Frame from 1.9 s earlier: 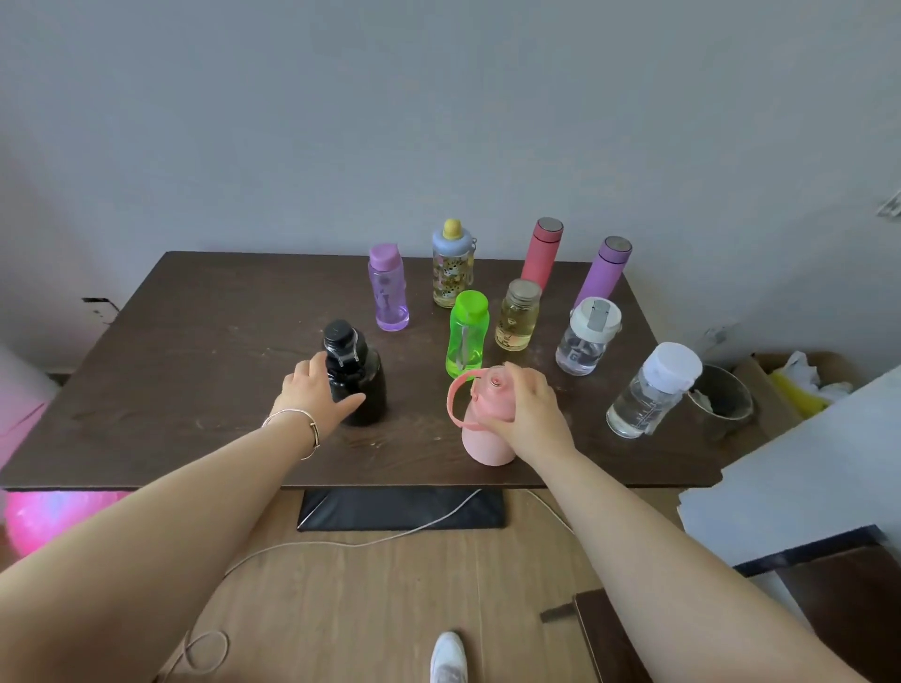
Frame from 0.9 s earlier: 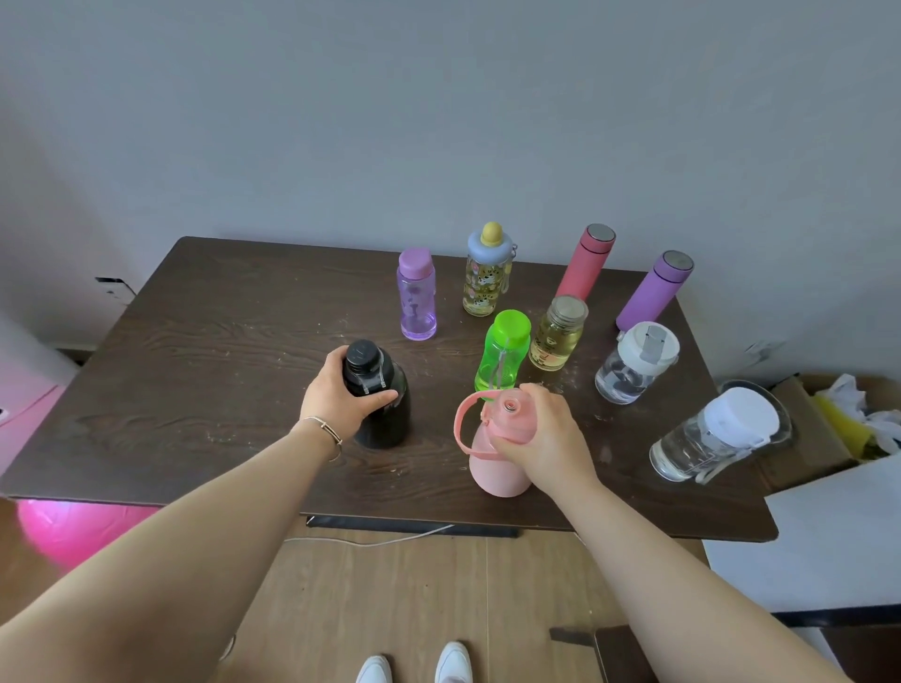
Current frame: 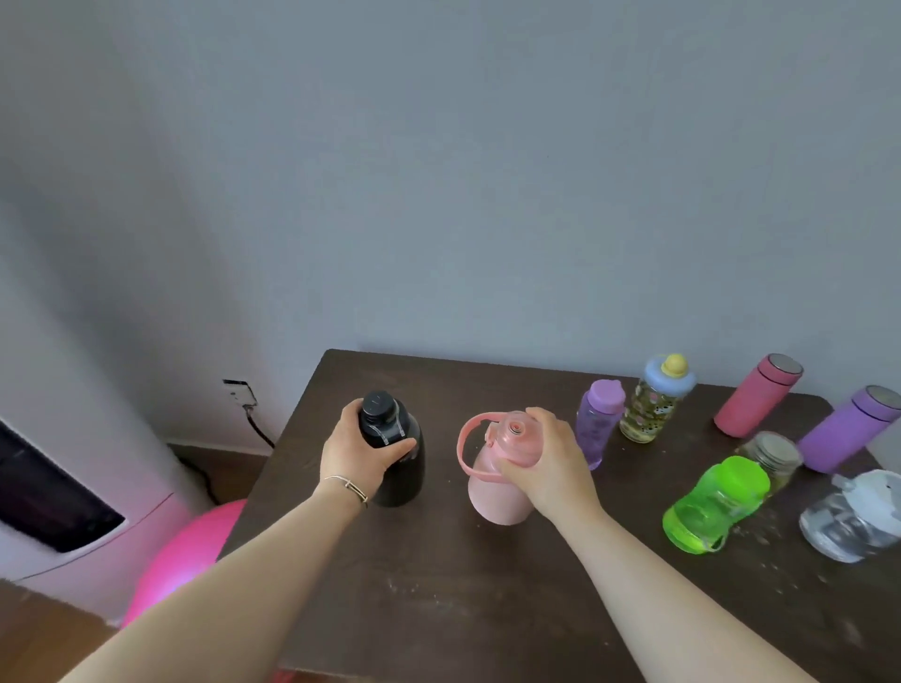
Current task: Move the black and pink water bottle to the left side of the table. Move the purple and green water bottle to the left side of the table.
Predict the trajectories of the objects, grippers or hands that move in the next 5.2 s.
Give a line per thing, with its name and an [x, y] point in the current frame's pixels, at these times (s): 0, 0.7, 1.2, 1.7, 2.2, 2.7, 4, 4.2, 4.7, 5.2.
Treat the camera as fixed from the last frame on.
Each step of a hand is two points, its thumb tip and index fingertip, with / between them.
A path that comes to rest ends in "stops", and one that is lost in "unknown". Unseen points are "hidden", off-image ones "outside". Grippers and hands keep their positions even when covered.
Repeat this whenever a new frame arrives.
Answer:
black water bottle: [391, 448] [345, 358] [356, 343] stops
pink jug bottle with handle: [504, 469] [421, 369] [415, 355] stops
green water bottle: [715, 504] [715, 504] [715, 504] [715, 504] [715, 504] [715, 504] [715, 504] [715, 504] [704, 503] [696, 472]
left hand: [414, 442]/[371, 400] [352, 347]/[330, 320] [365, 330]/[343, 306] [365, 334]/[343, 310] [360, 331]/[333, 293] [351, 354]/[341, 306] [612, 425]/[597, 368] [615, 425]/[604, 369] [610, 425]/[601, 376] [608, 420]/[590, 370]
right hand: [496, 462]/[524, 410] [407, 352]/[435, 323] [400, 339]/[426, 311] [400, 345]/[423, 317] [402, 344]/[422, 313] [430, 360]/[441, 327] [709, 466]/[744, 426] [712, 478]/[749, 443] [705, 490]/[745, 452] [694, 462]/[729, 421]

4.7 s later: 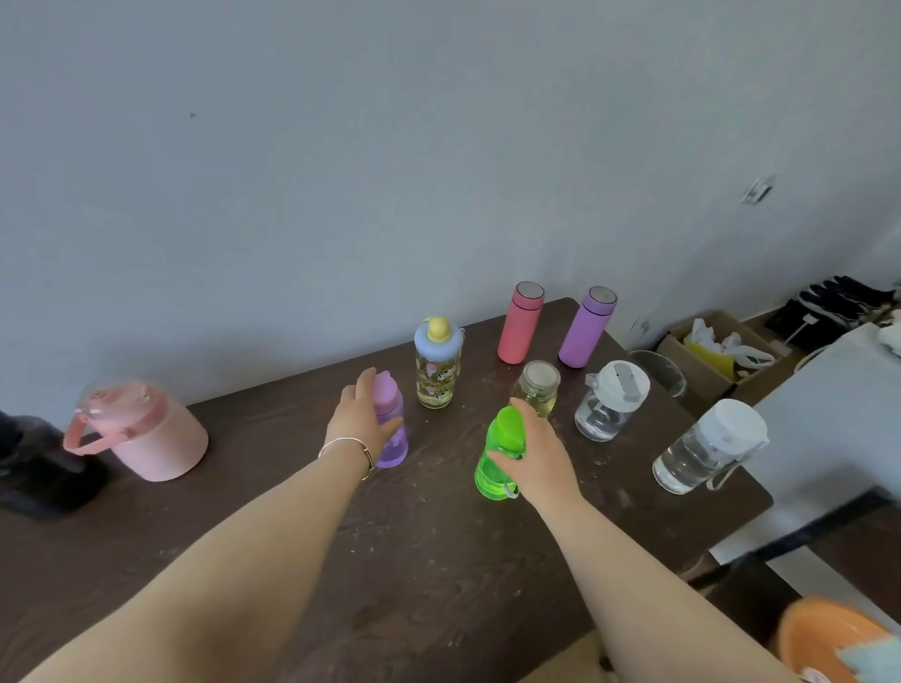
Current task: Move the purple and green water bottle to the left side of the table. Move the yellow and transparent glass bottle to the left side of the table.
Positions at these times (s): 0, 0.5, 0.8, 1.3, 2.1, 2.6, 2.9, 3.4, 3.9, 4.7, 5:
translucent purple water bottle: [390, 420] [374, 427] [310, 458] [108, 569] outside outside stops
green water bottle: [500, 453] [482, 433] [434, 423] [286, 466] [132, 506] stops
left hand: [395, 421]/[371, 370] [385, 424]/[351, 374] [321, 456]/[272, 405] [121, 557]/[22, 548] outside outside outside outside [183, 521]/[144, 445] [439, 468]/[404, 407] [444, 442]/[413, 392]
right hand: [491, 453]/[513, 399] [473, 434]/[492, 378] [425, 430]/[434, 366] [259, 482]/[267, 402] [61, 532]/[90, 461] [66, 531]/[94, 466] [79, 536]/[96, 449] [125, 517]/[133, 434] [310, 488]/[322, 420] [544, 449]/[560, 402] [546, 419]/[569, 370]

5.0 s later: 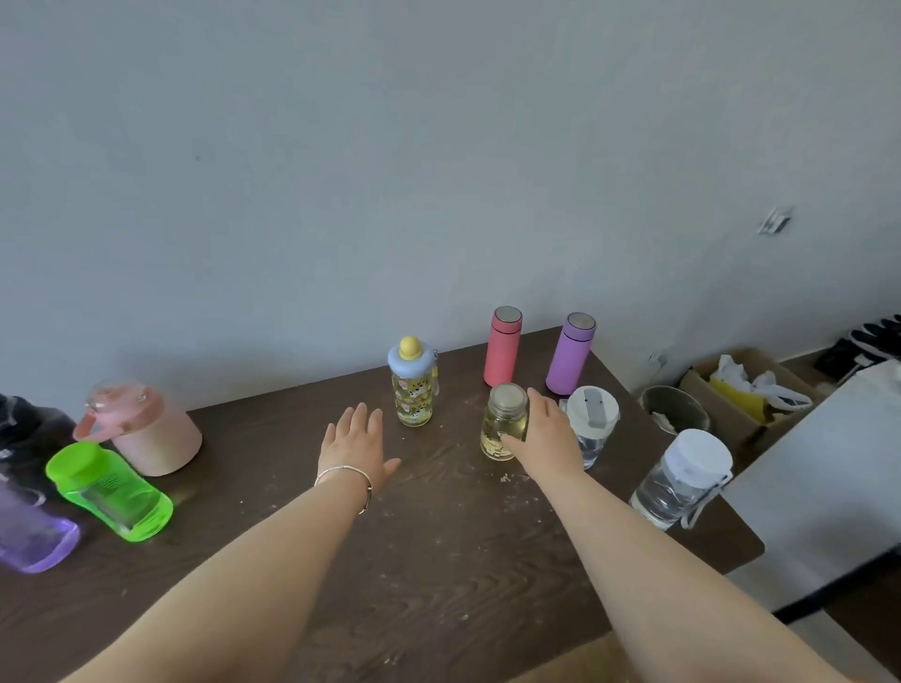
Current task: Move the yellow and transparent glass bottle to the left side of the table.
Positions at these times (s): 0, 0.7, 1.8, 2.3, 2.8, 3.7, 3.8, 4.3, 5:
yellow patterned bottle with blue lid: [412, 382] [413, 377] [358, 434] [210, 529] [14, 597] outside outside outside outside
glass bottle with grey lid: [504, 421] [506, 421] [482, 433] [374, 477] [207, 519] [99, 573] [101, 573] [102, 579] [103, 582]
left hand: [399, 454]/[374, 404] [427, 403]/[400, 382] [384, 459]/[345, 439] [247, 554]/[192, 545] [52, 630]/outside outside outside outside [11, 665]/outside
right hand: [501, 437]/[529, 391] [484, 427]/[517, 399] [462, 445]/[494, 409] [347, 501]/[383, 450] [159, 551]/[212, 493] [38, 607]/[102, 540] [40, 607]/[104, 540] [41, 616]/[107, 546] [97, 616]/[145, 541]

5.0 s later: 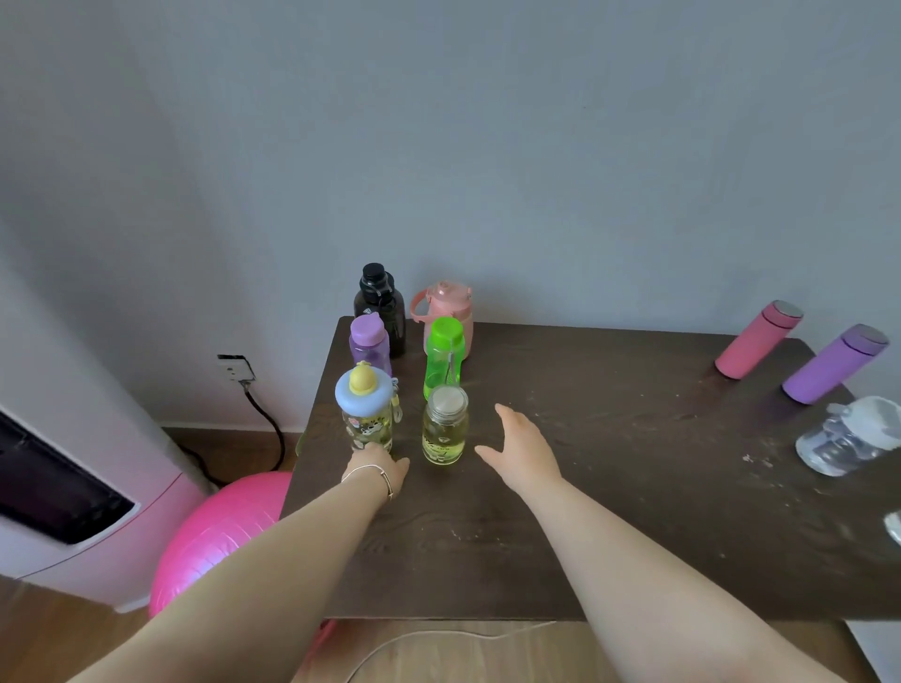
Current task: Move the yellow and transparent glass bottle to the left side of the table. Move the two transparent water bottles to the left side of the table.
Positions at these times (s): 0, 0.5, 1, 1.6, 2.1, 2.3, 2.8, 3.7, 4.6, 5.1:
clear bottle with grey-striped flip lid: [849, 437] [849, 437] [849, 437] [849, 437] [848, 439] [845, 439] [840, 448] [746, 491] [452, 471] [376, 473]
clear bottle with white cap: [894, 527] [894, 527] [894, 527] [894, 527] outside outside outside [899, 556] [571, 477] [471, 471]
left hand: [405, 458]/[374, 456] [582, 492]/[564, 449] [789, 513]/[765, 456] [886, 451]/[873, 400] [885, 448]/[872, 399] [888, 451]/[880, 402] [897, 459]/[885, 410] [865, 552]/[811, 462] [497, 523]/[450, 446] [389, 509]/[349, 442]
right hand: [479, 444]/[501, 403] [678, 514]/[696, 468] outside outside outside outside outside outside [572, 495]/[626, 430] [453, 482]/[501, 418]

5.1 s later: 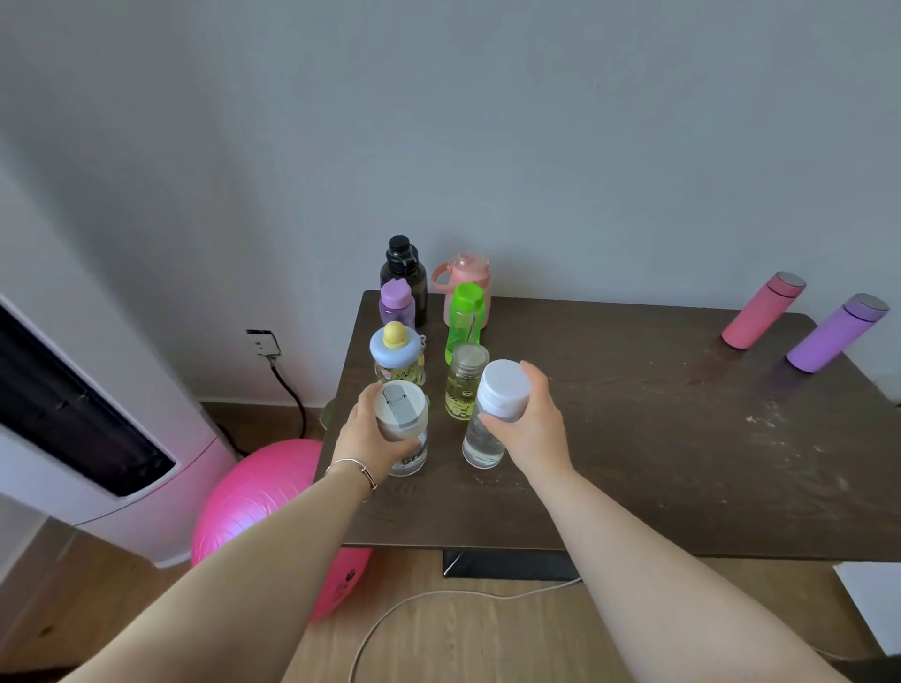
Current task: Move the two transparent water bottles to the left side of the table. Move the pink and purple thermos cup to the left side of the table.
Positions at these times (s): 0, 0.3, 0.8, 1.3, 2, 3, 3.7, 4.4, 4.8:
clear bottle with white cap: [494, 414] [474, 423] stops
left hand: [423, 443]/[386, 386] [409, 452]/[373, 397] [407, 447]/[373, 391] [408, 449]/[380, 386] [598, 443]/[598, 381] [826, 407]/[827, 351] [775, 339]/[770, 297] [780, 319]/[756, 307] [785, 323]/[759, 309]
right hand: [480, 418]/[523, 363] [459, 428]/[498, 374] [455, 435]/[492, 381] [474, 450]/[499, 382] [676, 452]/[705, 398] outside [880, 358]/outside [843, 331]/[864, 315] [845, 330]/[864, 315]

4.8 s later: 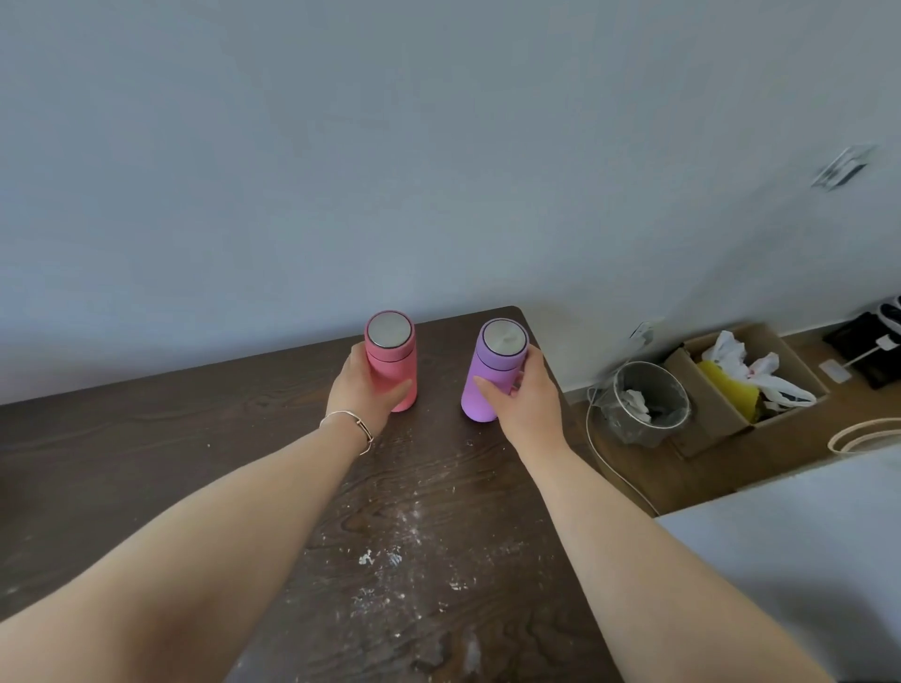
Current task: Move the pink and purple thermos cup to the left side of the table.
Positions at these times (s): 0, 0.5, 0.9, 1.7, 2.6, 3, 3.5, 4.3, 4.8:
pink thermos cup: [393, 360] [323, 437] [222, 561] outside outside outside outside outside outside
purple thermos cup: [494, 370] [466, 448] [412, 603] outside outside outside outside outside outside
left hand: [408, 382]/[380, 359] [338, 471]/[308, 436] [235, 615]/[194, 571] outside outside outside outside outside outside
right hand: [480, 383]/[513, 346] [437, 475]/[490, 424] [366, 656]/[439, 581] outside outside outside outside outside outside

